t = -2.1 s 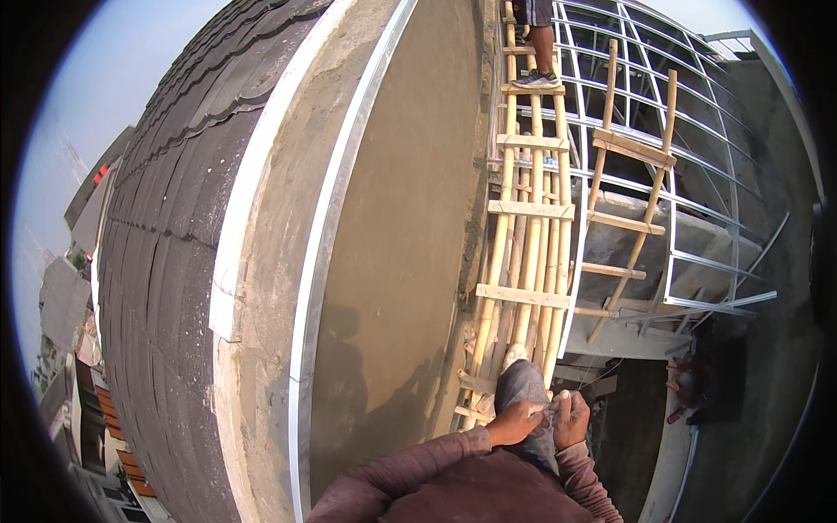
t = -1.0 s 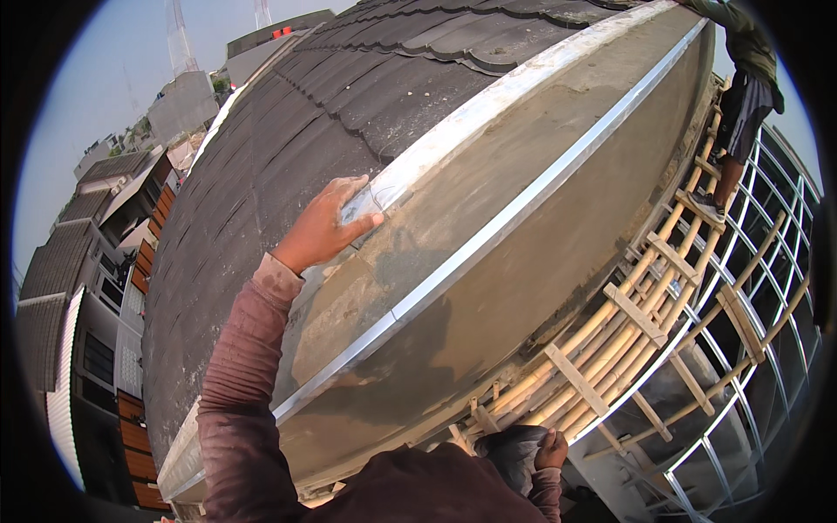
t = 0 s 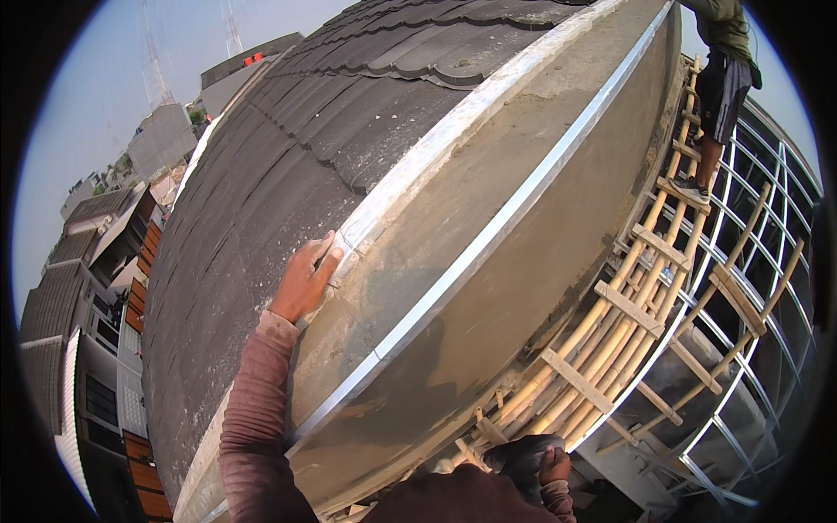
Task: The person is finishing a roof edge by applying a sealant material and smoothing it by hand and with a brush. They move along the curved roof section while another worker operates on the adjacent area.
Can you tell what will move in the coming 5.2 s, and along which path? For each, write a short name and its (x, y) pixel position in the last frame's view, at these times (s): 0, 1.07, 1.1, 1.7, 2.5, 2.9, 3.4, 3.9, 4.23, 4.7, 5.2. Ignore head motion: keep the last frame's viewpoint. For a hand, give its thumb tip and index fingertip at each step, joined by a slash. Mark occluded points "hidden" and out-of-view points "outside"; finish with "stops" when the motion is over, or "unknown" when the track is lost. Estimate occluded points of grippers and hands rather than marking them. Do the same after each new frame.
left hand: (339, 253)/(329, 234) (317, 242)/(319, 231) (313, 242)/(318, 232) (311, 242)/(312, 247) (279, 240)/(284, 239) (271, 238)/(277, 243) (289, 248)/(289, 252) (318, 256)/(317, 242) (328, 254)/(323, 242) (329, 257)/(322, 246) (346, 248)/(340, 234)
right hand: (549, 447)/(548, 459) (517, 446)/(509, 457) (518, 446)/(510, 457) (526, 450)/(517, 461) (523, 443)/(514, 448) (519, 446)/(514, 444) (519, 448)/(518, 447) (542, 439)/(534, 450) (536, 438)/(530, 445) (536, 439)/(529, 447) (540, 440)/(542, 444)

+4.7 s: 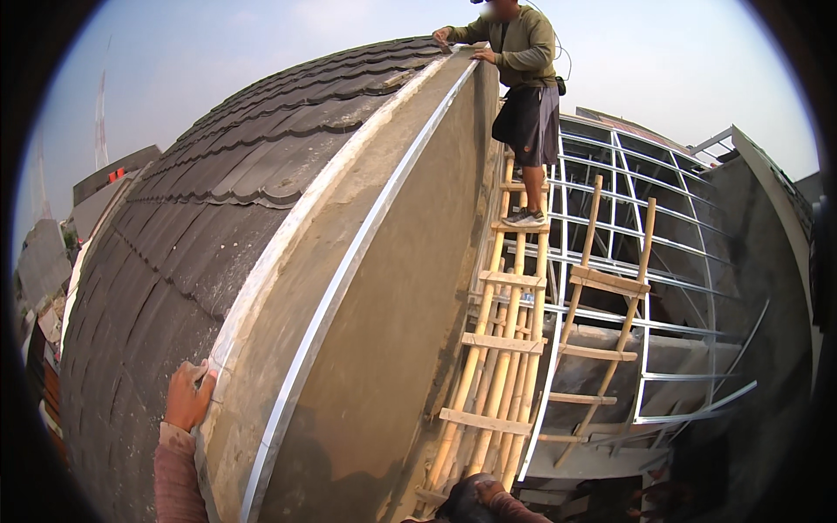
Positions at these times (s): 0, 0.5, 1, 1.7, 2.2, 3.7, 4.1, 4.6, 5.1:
left hand: (211, 378)/(204, 370) (222, 367)/(216, 356) (218, 375)/(208, 363) (219, 376)/(207, 363) (218, 375)/(205, 361) (219, 376)/(206, 362) (221, 376)/(206, 362) (219, 378)/(204, 365) (231, 357)/(216, 348)
right hand: (472, 482)/(471, 492) (477, 481)/(483, 484) (480, 485)/(482, 484) (480, 480)/(484, 483) (477, 482)/(485, 484) (394, 202)/(413, 211) (270, 217)/(282, 212) (259, 228)/(270, 227) (277, 229)/(287, 228)

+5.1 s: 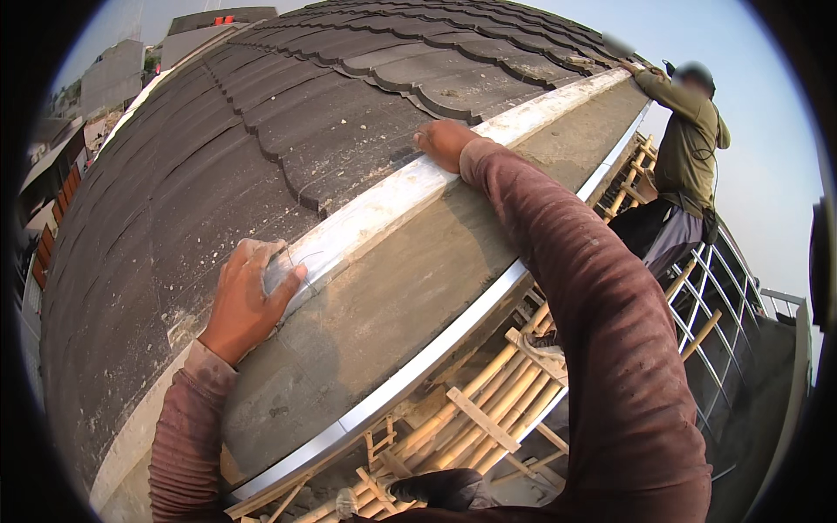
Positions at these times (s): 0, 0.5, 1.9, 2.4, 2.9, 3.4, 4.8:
thin metal wire: hidden hidden (486, 6) (611, 93) (504, 151) (594, 139) (627, 178)
left hand: (299, 274)/(276, 250) (383, 212)/(336, 193) (368, 211)/(329, 191) (372, 212)/(331, 191) (367, 209)/(336, 190) stops
right hand: (415, 138)/(423, 143) (404, 135)/(411, 141) (496, 64)/(499, 77) (608, 102)/(611, 120) (521, 176)/(545, 195) (593, 151)/(604, 178) (629, 203)/(629, 221)

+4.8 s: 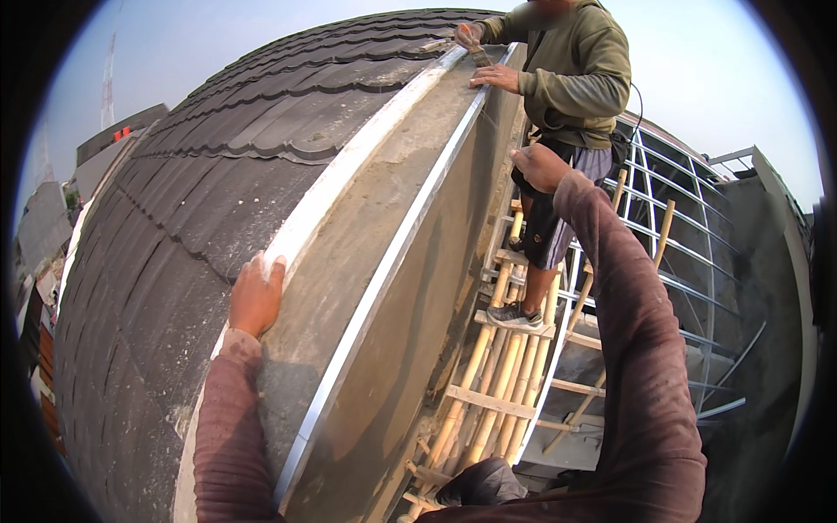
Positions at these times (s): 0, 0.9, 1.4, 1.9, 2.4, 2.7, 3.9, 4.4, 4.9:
thin metal wire: (498, 133) (528, 191) (560, 344) hidden hidden hidden hidden hidden hidden
left hand: (279, 263)/(256, 254) (282, 260)/(259, 252) (278, 261)/(256, 252) (275, 261)/(254, 253) (277, 259)/(257, 250) (279, 258)/(258, 250) (282, 256)/(257, 249) (292, 255)/(275, 247) (296, 262)/(278, 256)
right hand: (509, 154)/(520, 169) (537, 216)/(543, 231) (565, 359)/(563, 374) (549, 409)/(545, 422) (548, 421)/(543, 432) (554, 417)/(550, 430) (570, 396)/(564, 411) (582, 378)/(586, 366) (549, 363)/(550, 348)

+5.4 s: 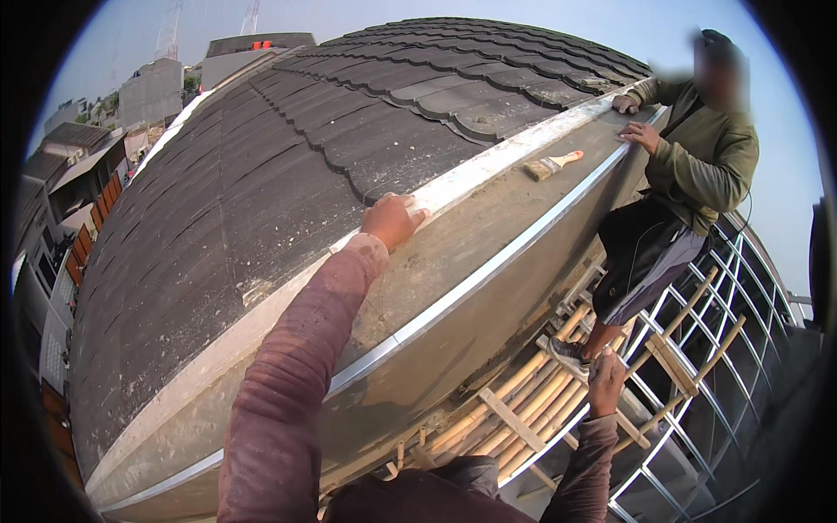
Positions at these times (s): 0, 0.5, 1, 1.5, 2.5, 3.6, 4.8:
thin metal wire: hidden (655, 219) (654, 199) (678, 211) hidden hidden hidden
right hand: (609, 348)/(600, 370) (647, 242)/(644, 265) (653, 208)/(652, 229) (678, 226)/(670, 231) (538, 359)/(530, 353) (518, 427)/(506, 435) (595, 439)/(576, 438)

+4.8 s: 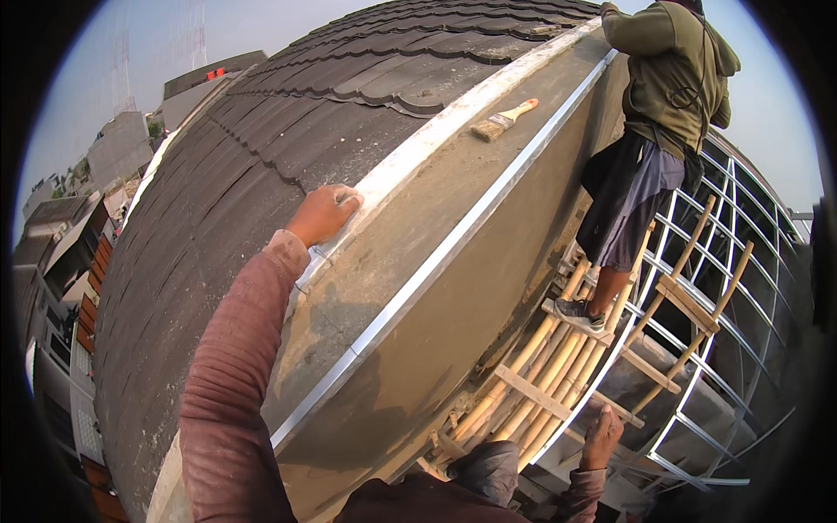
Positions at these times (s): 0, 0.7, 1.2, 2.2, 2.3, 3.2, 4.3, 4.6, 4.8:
long white-stained metal strip: (442, 128) (442, 128) (442, 128) (442, 128) (442, 128) (410, 138) (397, 150) stops
left hand: (361, 202)/(353, 197) (307, 269)/(290, 245) (310, 282)/(298, 252) (298, 306)/(288, 254) (300, 307)/(288, 255) (312, 300)/(299, 252) (277, 259)/(295, 262) stops
right hand: (610, 407)/(590, 408) (606, 415)/(589, 417) (581, 414)/(564, 418) (550, 402)/(537, 411) (547, 397)/(534, 407) (306, 235)/(298, 229) (319, 273)/(293, 257) (315, 273)/(297, 260) (322, 286)/(313, 278)

